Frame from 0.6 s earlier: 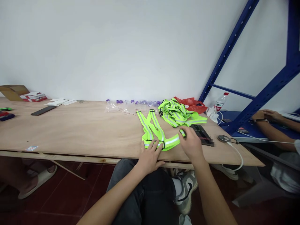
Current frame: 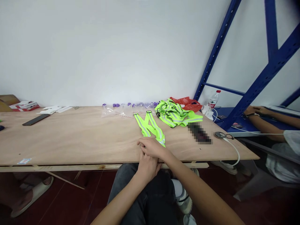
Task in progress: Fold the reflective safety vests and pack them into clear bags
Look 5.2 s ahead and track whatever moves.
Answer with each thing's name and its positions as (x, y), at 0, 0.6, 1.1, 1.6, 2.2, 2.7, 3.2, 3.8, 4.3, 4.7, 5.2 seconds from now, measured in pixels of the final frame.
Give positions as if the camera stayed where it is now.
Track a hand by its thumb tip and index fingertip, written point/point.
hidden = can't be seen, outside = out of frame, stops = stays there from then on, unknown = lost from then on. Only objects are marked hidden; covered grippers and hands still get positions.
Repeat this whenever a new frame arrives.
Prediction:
neon green reflective safety vest: (152, 130) (151, 129) (151, 133) (153, 133) (154, 141) (154, 141) (154, 137) (154, 137) (154, 138) (154, 141) (154, 141)
left hand: (160, 162)/(161, 149) (148, 148)/(150, 137) (151, 153)/(150, 148) (148, 151)/(151, 146) (147, 162)/(150, 151) (145, 161)/(149, 153) (147, 150)/(150, 147) (148, 139)/(149, 141) (148, 143)/(150, 144) (155, 162)/(151, 148) (154, 149)/(150, 153)
right hand: (143, 146)/(138, 146) (148, 141)/(147, 140) (162, 147)/(159, 144) (164, 149)/(159, 146) (163, 163)/(159, 155) (166, 159)/(160, 154) (164, 151)/(161, 147) (160, 139)/(161, 142) (162, 143)/(159, 144) (162, 159)/(159, 146) (163, 152)/(160, 149)

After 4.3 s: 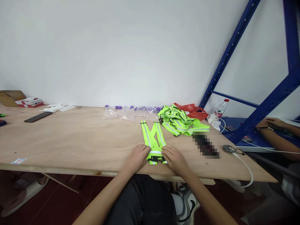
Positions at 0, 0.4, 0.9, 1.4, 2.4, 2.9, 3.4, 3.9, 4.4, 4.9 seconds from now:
neon green reflective safety vest: (155, 147) (155, 150) (155, 151) (154, 148) (154, 151) (154, 152) (155, 160) (155, 156) (155, 157) (155, 155)
left hand: (148, 152)/(151, 153) (155, 175)/(152, 158) (155, 160)/(150, 164) (152, 143)/(146, 148) (150, 164)/(151, 153) (153, 174)/(151, 153) (145, 177)/(153, 162) (146, 162)/(149, 155) (150, 161)/(153, 152) (152, 158)/(153, 154)
right hand: (163, 153)/(160, 154) (162, 172)/(160, 157) (164, 164)/(161, 160) (162, 149)/(164, 153) (163, 154)/(162, 158) (162, 172)/(159, 157) (170, 174)/(159, 165) (167, 166)/(163, 158) (166, 168)/(162, 165) (164, 157)/(160, 154)

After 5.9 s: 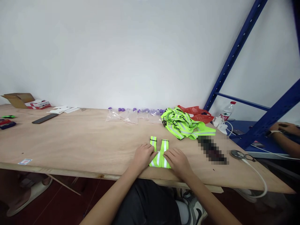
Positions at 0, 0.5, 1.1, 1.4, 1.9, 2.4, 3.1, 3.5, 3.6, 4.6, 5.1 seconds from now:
left hand: (156, 151)/(154, 154) (158, 165)/(156, 153) (158, 166)/(156, 161) (159, 151)/(153, 157) (153, 140)/(153, 142) (153, 141)/(150, 143) (154, 144)/(154, 145) (155, 145)/(156, 145) (155, 145)/(157, 145) (157, 149)/(159, 140) (155, 148)/(156, 141)
right hand: (165, 154)/(164, 156) (167, 166)/(164, 154) (169, 166)/(164, 158) (167, 155)/(162, 151) (165, 148)/(162, 147) (164, 147)/(164, 147) (158, 152)/(158, 145) (159, 152)/(158, 146) (159, 152)/(158, 145) (155, 163)/(155, 145) (156, 163)/(155, 143)

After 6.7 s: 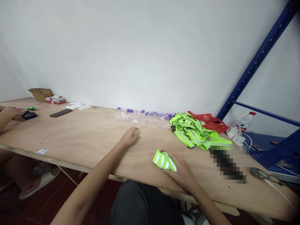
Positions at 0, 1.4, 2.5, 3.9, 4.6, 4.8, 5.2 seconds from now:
neon green reflective safety vest: (164, 161) (164, 161) (171, 169) (170, 167) stops
clear plastic bag: (123, 116) (128, 125) (149, 156) (153, 147) stops
left hand: (138, 135)/(139, 129) (124, 131)/(126, 133) (157, 179)/(171, 168) (167, 160)/(165, 153) (166, 160)/(167, 156) (165, 159)/(166, 156) (165, 158)/(167, 155)
right hand: (165, 168)/(165, 153) (165, 167)/(165, 152) (169, 175)/(171, 156) (168, 173)/(173, 158) stops

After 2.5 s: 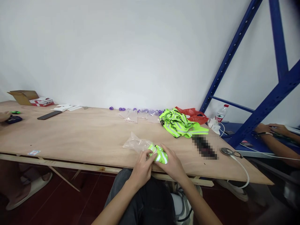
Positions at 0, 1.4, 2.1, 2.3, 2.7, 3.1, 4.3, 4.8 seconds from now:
neon green reflective safety vest: (158, 154) (157, 152) (157, 152) (156, 152) (155, 153) (151, 150) (147, 146) (148, 146)
clear plastic bag: (138, 144) (142, 137) (141, 136) (140, 136) (142, 135) (140, 136) (137, 141) (138, 141)
left hand: (147, 163)/(158, 153) (154, 146)/(153, 142) (154, 146)/(155, 144) (153, 146)/(154, 144) (152, 145)/(155, 143) (153, 146)/(154, 141) (151, 145)/(151, 143) (154, 147)/(152, 142)
right hand: (157, 160)/(159, 144) (156, 158)/(160, 145) (155, 157)/(161, 145) (154, 157)/(160, 145) (154, 157)/(160, 146) (153, 154)/(156, 144) (155, 146)/(160, 139) (156, 150)/(161, 143)

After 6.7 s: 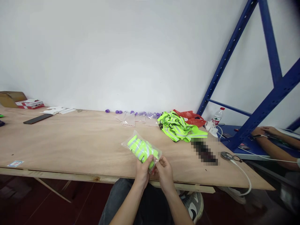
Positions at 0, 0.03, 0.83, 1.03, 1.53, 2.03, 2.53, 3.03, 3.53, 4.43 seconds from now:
neon green reflective safety vest: (143, 151) (143, 151) (146, 146) (146, 147) (151, 148) (154, 150) (155, 155) (156, 156) (156, 160) (155, 162)
clear plastic bag: (142, 149) (142, 149) (147, 148) (147, 149) (151, 151) (154, 153) (156, 157) (156, 159) (156, 163) (156, 164)
left hand: (152, 154)/(150, 156) (153, 154)/(151, 156) (157, 156)/(155, 158) (155, 156)/(154, 155) (160, 160)/(156, 158) (160, 163)/(158, 154) (153, 166)/(151, 155) (148, 177)/(156, 167) (147, 180)/(154, 177) (145, 177)/(151, 176)
right hand: (154, 157)/(155, 160) (154, 157)/(154, 159) (153, 164)/(151, 161) (162, 164)/(157, 162) (162, 158)/(162, 164) (160, 163)/(161, 151) (163, 167)/(164, 156) (169, 181)/(164, 170) (171, 182)/(167, 177) (176, 180)/(169, 178)

